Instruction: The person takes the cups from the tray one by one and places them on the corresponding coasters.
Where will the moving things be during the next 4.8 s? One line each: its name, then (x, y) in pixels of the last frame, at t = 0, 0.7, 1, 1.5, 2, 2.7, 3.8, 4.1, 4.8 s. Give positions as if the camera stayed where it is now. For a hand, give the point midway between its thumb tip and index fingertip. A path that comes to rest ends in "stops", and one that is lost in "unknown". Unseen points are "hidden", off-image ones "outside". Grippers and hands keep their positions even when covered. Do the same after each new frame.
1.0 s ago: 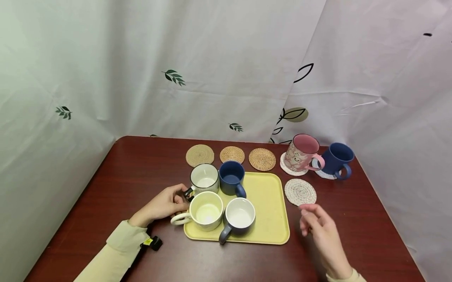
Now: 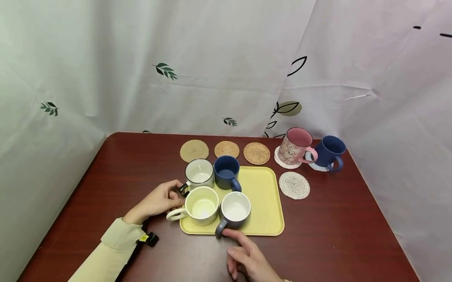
gray mug with white interior: (234, 210) (234, 210) (234, 210) (237, 213) (236, 213) (243, 213) (279, 191) (288, 184) (300, 177)
right hand: (222, 245) (212, 235) (212, 236) (225, 243) (240, 244) (252, 240) (291, 217) (300, 207) (312, 195)

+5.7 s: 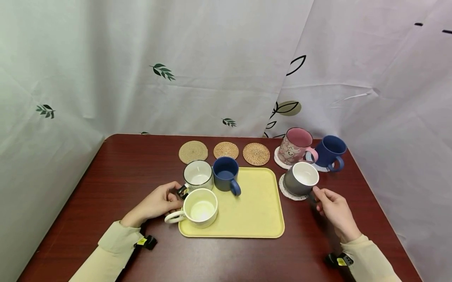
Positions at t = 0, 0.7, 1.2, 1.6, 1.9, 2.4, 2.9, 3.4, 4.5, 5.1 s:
right hand: (314, 195) (314, 195) (313, 195) (313, 193) (313, 192) (323, 192) (318, 203) (290, 218) (281, 220) (282, 220)

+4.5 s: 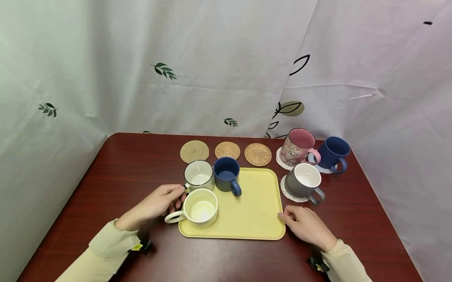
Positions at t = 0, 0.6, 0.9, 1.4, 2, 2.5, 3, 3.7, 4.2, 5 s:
cream mug with ring handle: (201, 208) (201, 208) (201, 208) (201, 208) (201, 208) (201, 209) (200, 210) (198, 205) (183, 168) (184, 140)
left hand: (179, 198) (178, 198) (178, 198) (178, 197) (174, 217) (174, 223) (172, 225) (164, 217) (149, 182) (158, 148)

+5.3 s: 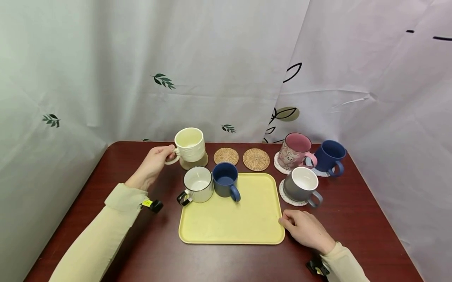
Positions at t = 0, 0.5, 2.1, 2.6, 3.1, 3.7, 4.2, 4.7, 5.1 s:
left hand: (167, 152) (171, 154) (171, 159) (169, 159) (160, 165) (169, 183) (171, 188) (205, 210) (229, 208)

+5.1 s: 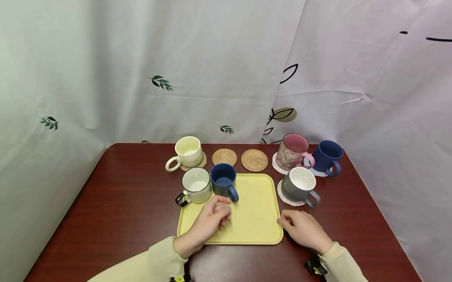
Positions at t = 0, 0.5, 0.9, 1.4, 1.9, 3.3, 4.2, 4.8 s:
short blue mug: (223, 179) (223, 179) (224, 180) (224, 180) (230, 179) (229, 150) stops
left hand: (227, 209) (235, 199) (237, 195) (234, 199) (232, 202) (215, 167) (205, 150) (210, 150)

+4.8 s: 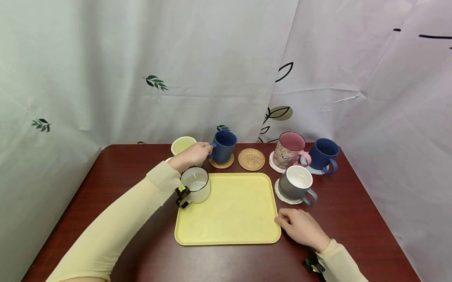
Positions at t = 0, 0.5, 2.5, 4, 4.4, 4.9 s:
left hand: (206, 150) (208, 156) (190, 163) (179, 202) stops

